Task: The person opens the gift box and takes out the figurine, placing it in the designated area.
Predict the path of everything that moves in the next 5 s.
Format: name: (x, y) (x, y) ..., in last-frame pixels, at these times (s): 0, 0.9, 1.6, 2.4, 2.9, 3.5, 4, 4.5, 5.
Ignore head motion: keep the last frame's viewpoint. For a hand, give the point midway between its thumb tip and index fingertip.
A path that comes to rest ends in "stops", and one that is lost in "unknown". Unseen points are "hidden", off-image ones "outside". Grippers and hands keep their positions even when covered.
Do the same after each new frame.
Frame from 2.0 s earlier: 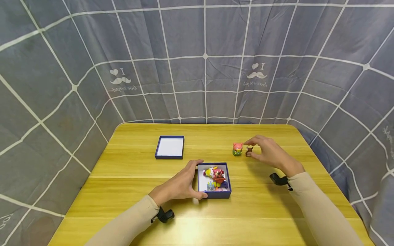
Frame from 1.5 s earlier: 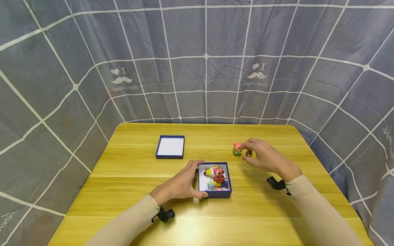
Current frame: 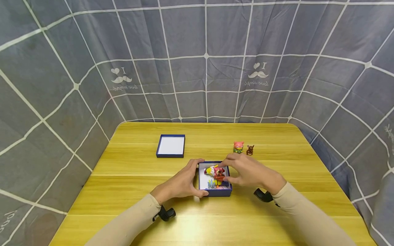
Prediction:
small red-haired figurine in green: (220, 178) (220, 178) (220, 177) (220, 176) (221, 175) (222, 172) (223, 170) stops

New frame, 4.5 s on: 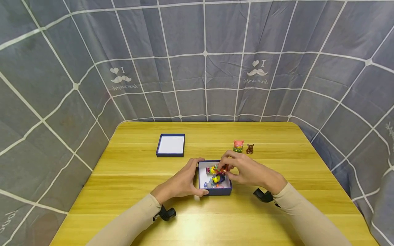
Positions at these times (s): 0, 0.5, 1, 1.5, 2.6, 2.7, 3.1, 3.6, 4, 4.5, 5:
small red-haired figurine in green: (224, 169) (224, 168) (226, 167) (230, 162) (239, 157) (240, 157) (241, 156) stops
right hand: (221, 173) (220, 173) (224, 171) (226, 164) (236, 158) (237, 157) stops

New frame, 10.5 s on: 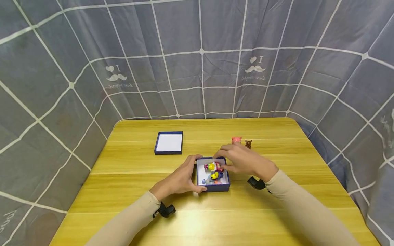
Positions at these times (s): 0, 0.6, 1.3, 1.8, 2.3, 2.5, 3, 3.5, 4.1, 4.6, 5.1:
red-haired figurine in yellow and white dress: (214, 167) (211, 169) (207, 172) (207, 172) (208, 171) (208, 168) (209, 164) (210, 164) (212, 164) (216, 164) (222, 163)
right hand: (216, 164) (206, 170) (202, 175) (202, 176) (203, 176) (202, 174) (204, 169) (204, 169) (205, 169) (208, 169) (213, 168)

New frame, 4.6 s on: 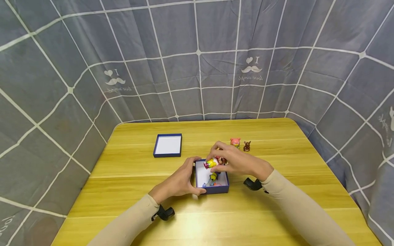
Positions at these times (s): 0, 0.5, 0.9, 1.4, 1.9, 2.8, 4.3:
red-haired figurine in yellow and white dress: (215, 163) (221, 161) (227, 161) (233, 160) (239, 159) (249, 156) (257, 153)
right hand: (208, 168) (213, 166) (218, 165) (224, 165) (230, 165) (241, 157) (251, 154)

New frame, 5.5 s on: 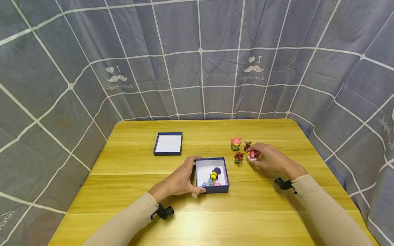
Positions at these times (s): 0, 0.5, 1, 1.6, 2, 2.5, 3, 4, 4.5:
right hand: (248, 158) (248, 157) (248, 157) (249, 155) (248, 153) (244, 153) (234, 159) (213, 173) (210, 178)

